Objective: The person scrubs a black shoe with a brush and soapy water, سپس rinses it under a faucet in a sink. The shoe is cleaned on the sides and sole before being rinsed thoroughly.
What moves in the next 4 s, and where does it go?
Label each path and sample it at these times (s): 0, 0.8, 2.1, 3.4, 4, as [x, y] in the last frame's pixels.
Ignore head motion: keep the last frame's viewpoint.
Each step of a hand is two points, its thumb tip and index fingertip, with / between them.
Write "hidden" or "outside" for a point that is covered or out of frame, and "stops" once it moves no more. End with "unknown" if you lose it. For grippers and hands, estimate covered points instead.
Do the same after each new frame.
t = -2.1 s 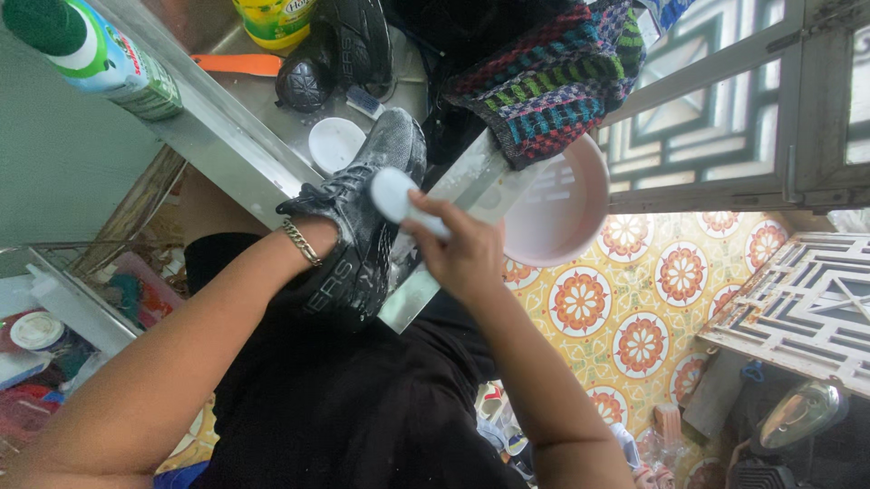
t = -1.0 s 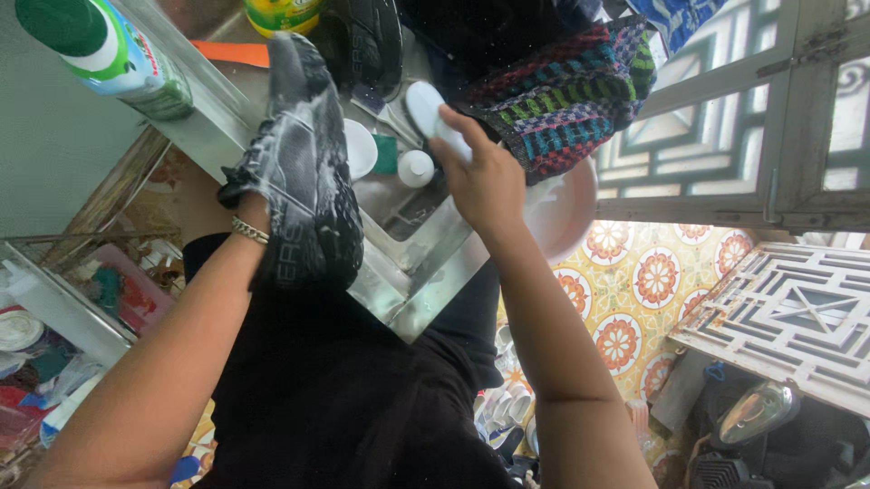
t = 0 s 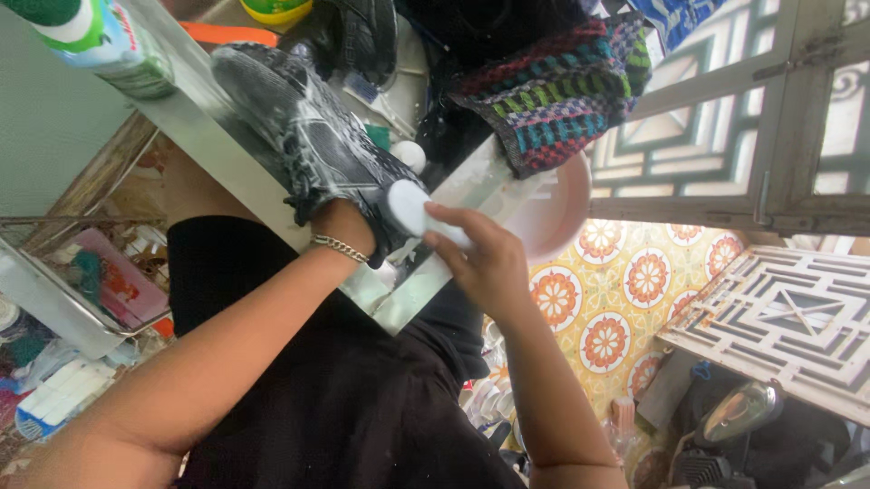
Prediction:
black lace-up sneaker: [315, 143] hidden hidden hidden [364, 182]
white scrub brush: [419, 213] [451, 198] [435, 230] [482, 213] [428, 230]
right hand: [432, 230]/[437, 197] [438, 227]/[445, 201] [436, 247]/[448, 221] [467, 236]/[488, 213] [426, 249]/[446, 219]

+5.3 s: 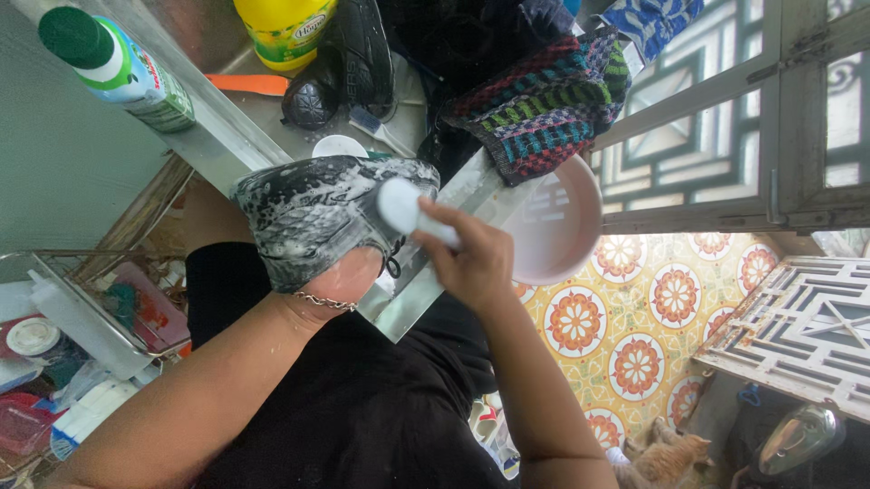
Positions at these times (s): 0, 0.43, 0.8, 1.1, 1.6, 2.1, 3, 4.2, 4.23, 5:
white scrub brush: [411, 212] [421, 209] [379, 250] [375, 250] [408, 226] [353, 278] [366, 264] [393, 219] [372, 245] [474, 211]
right hand: [404, 242]/[415, 206] [415, 247]/[424, 214] [401, 270]/[408, 236] [399, 271]/[401, 235] [405, 261]/[407, 221] [397, 279]/[394, 246] [398, 276]/[399, 242] [414, 245]/[423, 203] [410, 256]/[418, 216] [455, 248]/[471, 215]

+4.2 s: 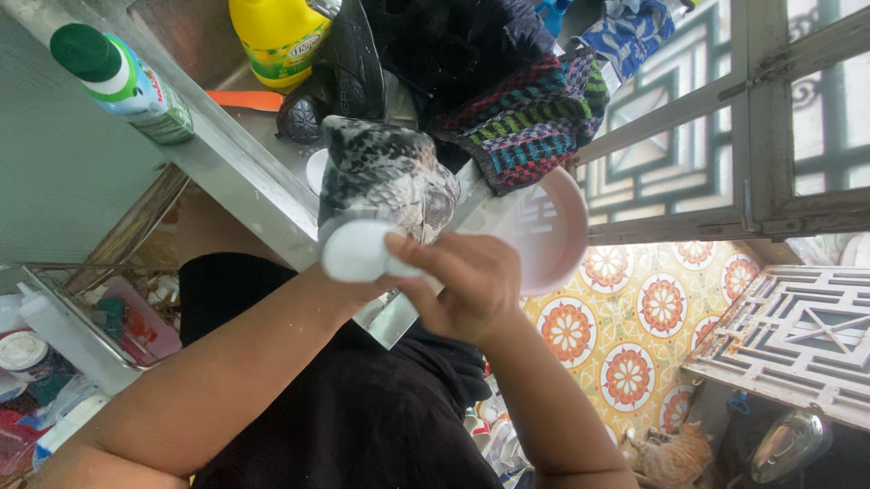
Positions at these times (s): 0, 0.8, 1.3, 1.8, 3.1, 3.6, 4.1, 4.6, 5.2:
black lace-up sneaker: hidden hidden [376, 180] [391, 207] [395, 243] [387, 254] [392, 253] [390, 253] [392, 261]
white scrub brush: [370, 254] [466, 222] [418, 273] [398, 273] [351, 339] [410, 280] [391, 307] [412, 263] [426, 241]
right hand: [405, 265]/[414, 226] [448, 258]/[462, 226] [436, 285]/[446, 255] [412, 294]/[422, 268] [394, 331]/[386, 307] [408, 309]/[407, 278] [406, 318]/[408, 287] [420, 282]/[430, 257] [423, 268]/[434, 242]

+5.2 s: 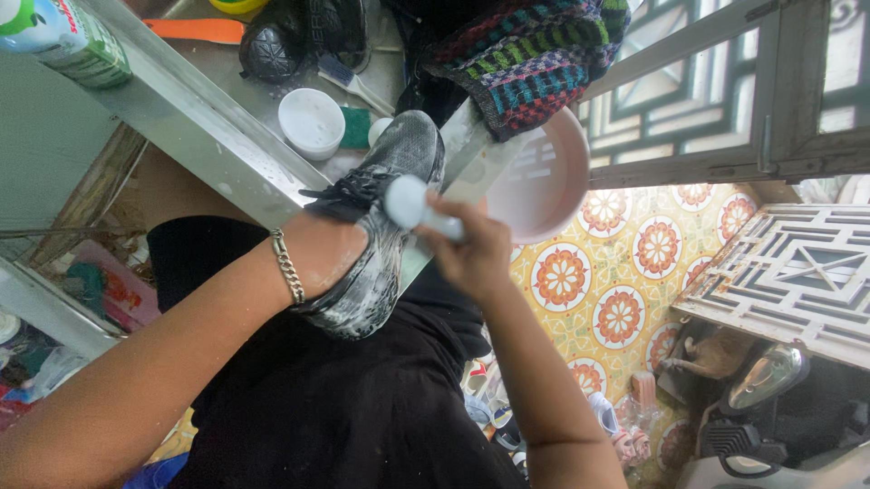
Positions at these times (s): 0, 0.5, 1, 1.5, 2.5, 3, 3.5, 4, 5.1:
black lace-up sneaker: [381, 228] [367, 156] outside [393, 13] [377, 36] [376, 45] [379, 18] outside [385, 14]
white scrub brush: [416, 206] [447, 98] outside outside outside outside outside outside outside
left hand: [350, 254]/[353, 249] [343, 191]/[351, 183] outside outside outside outside outside outside outside
right hand: [415, 238]/[426, 208] [448, 130]/[431, 130] outside [391, 4]/[428, 11] [381, 22]/[414, 30] [378, 34]/[406, 37] [388, 6]/[412, 15] outside [404, 5]/[414, 19]

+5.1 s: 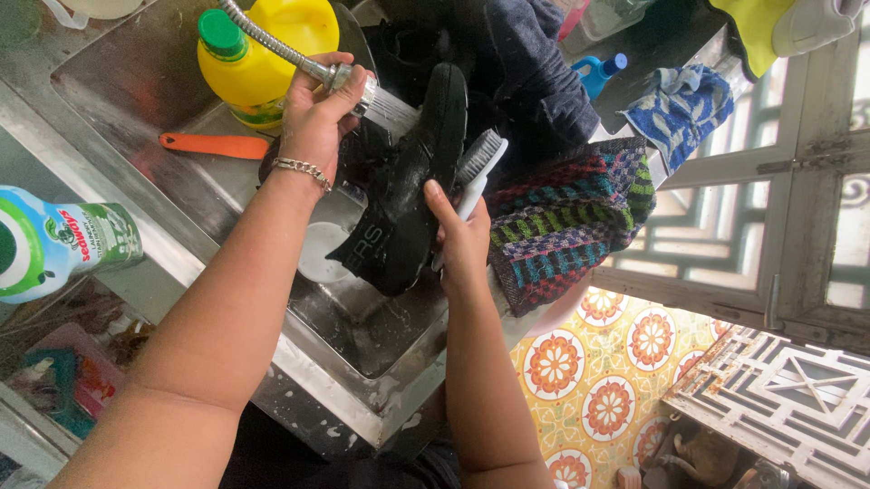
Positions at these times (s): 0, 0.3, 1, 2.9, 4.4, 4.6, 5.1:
black lace-up sneaker: [411, 183] [424, 161] [441, 130] [455, 137] [247, 193] [243, 197] [233, 193]
white scrub brush: [478, 168] [491, 151] [501, 142] [520, 122] hidden hidden hidden
chrome flexible faucet sprayer: [351, 86] [349, 94] [339, 97] [278, 92] stops
right hand: [432, 182]/[439, 186] [449, 167]/[449, 168] [478, 132]/[464, 124] [494, 154]/[457, 135] [275, 236]/[269, 194] [247, 226]/[247, 183] [242, 226]/[238, 185]

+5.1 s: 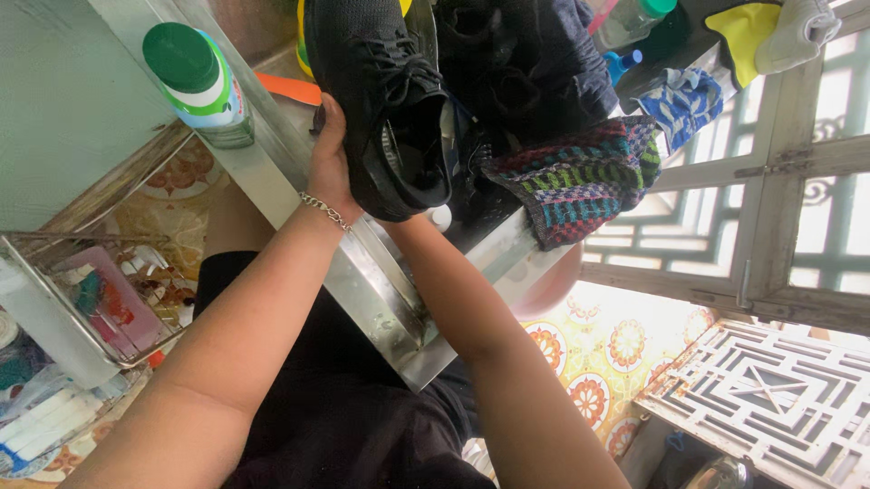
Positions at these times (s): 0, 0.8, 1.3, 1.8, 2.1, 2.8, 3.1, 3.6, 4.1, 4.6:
black lace-up sneaker: [381, 103] [506, 152] [478, 197] [490, 219] [467, 185] [489, 175] [497, 176] [503, 192] [503, 193] [512, 202]
white scrub brush: hidden [525, 215] [531, 252] [540, 265] [485, 273] [500, 260] [490, 265] [544, 250] [499, 279] [501, 283]
left hand: [325, 97]/[381, 79] [468, 195]/[482, 146] [456, 200]/[464, 172] [452, 188]/[493, 195] [440, 173]/[469, 179] [462, 156]/[483, 163] [475, 165]/[494, 172] [481, 173]/[492, 167] [492, 183]/[496, 174] [504, 196]/[503, 182]
right hand: [344, 152]/[346, 117] [532, 237]/[540, 223] [515, 249]/[522, 241] [519, 256]/[525, 247] [490, 286]/[496, 279] [505, 270]/[510, 262] [505, 274]/[513, 268] [516, 260]/[522, 254] [510, 290]/[519, 278] [507, 296]/[511, 277]

